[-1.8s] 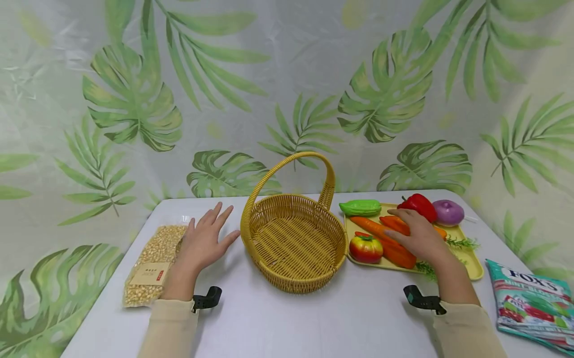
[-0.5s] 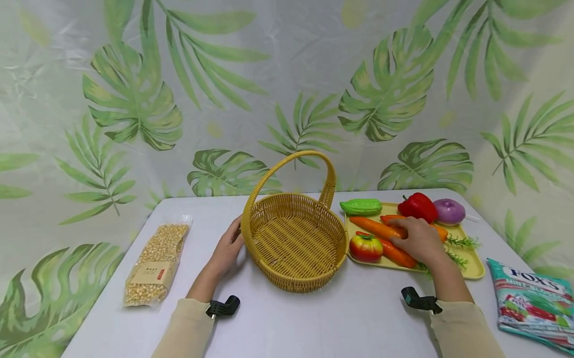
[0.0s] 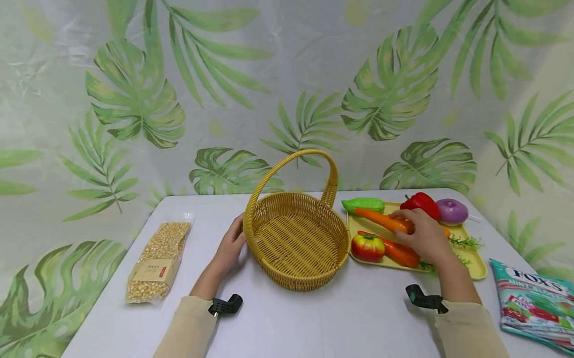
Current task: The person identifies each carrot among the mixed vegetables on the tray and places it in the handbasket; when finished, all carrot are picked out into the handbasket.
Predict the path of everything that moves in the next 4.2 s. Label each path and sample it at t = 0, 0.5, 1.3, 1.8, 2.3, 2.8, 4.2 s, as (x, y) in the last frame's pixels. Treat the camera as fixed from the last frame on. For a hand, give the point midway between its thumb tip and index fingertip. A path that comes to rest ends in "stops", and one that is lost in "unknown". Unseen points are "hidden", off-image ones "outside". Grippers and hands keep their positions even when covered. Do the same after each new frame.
orange carrot with green top: (387, 221) (379, 211) (346, 224) (331, 228) (326, 222) (305, 224) (275, 250)
right hand: (395, 226) (389, 215) (360, 227) (347, 233) (339, 231) (320, 230) (287, 252)

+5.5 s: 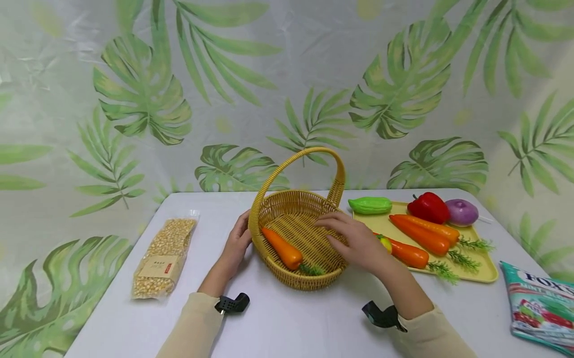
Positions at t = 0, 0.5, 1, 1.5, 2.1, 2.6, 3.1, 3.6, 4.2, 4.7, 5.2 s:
orange carrot with green top: (404, 252) (404, 252) (404, 252) (404, 252) (402, 251) (402, 251) (400, 238) (402, 223) (392, 218) (371, 221) (360, 229)
right hand: (324, 230) (359, 217) (381, 217) (391, 230) (396, 246) (398, 248) (400, 238) (404, 230) (395, 227) (381, 232) (372, 235)

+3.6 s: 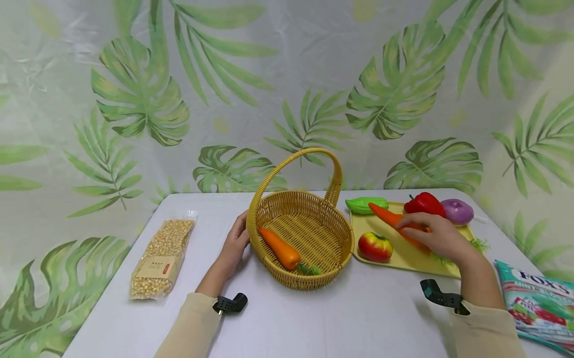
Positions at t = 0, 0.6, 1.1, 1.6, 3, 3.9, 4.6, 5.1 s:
orange carrot with green top: (398, 223) (388, 218) (368, 221) (357, 228) (316, 240) (295, 242) (290, 241) (287, 240)
right hand: (400, 229) (392, 227) (378, 231) (368, 235) (329, 247) (305, 249) (297, 251) (296, 247)

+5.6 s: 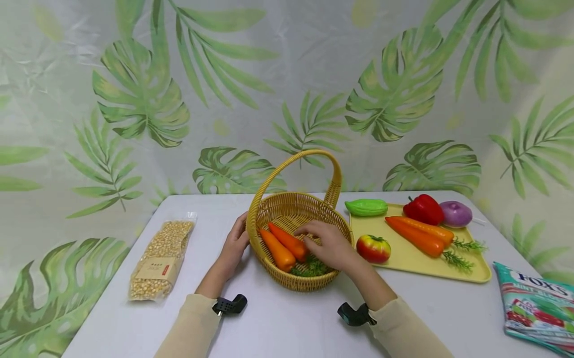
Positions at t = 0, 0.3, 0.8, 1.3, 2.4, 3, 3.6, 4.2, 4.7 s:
right hand: (303, 237) (309, 229) (322, 224) (344, 218) (376, 217) (392, 215) (411, 218) (411, 223) (402, 234)

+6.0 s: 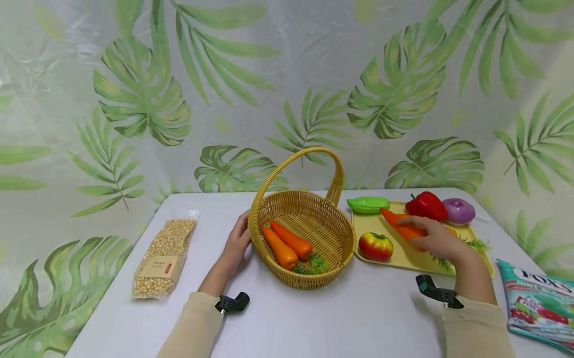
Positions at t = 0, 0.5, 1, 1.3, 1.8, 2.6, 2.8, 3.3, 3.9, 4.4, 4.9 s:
orange carrot with green top: (404, 229) (396, 219) (383, 219) (370, 220) (351, 229) (325, 231) (322, 233) (313, 235) (303, 232) stops
right hand: (404, 231) (396, 221) (385, 221) (376, 227) (358, 236) (335, 237) (331, 239) (321, 238) (312, 238) (306, 237) (309, 228)

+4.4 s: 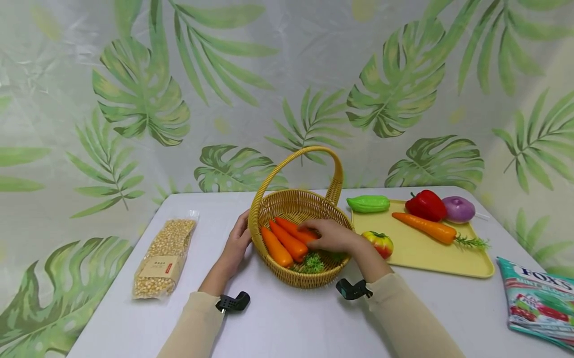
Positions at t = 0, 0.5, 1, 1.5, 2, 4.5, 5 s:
lighter orange carrot with green top: (427, 227) (427, 227) (427, 227) (427, 227) (427, 227) (411, 229) (407, 232)
right hand: (306, 236) (309, 228) (319, 219) (347, 209) (374, 207) (406, 228) (404, 234)

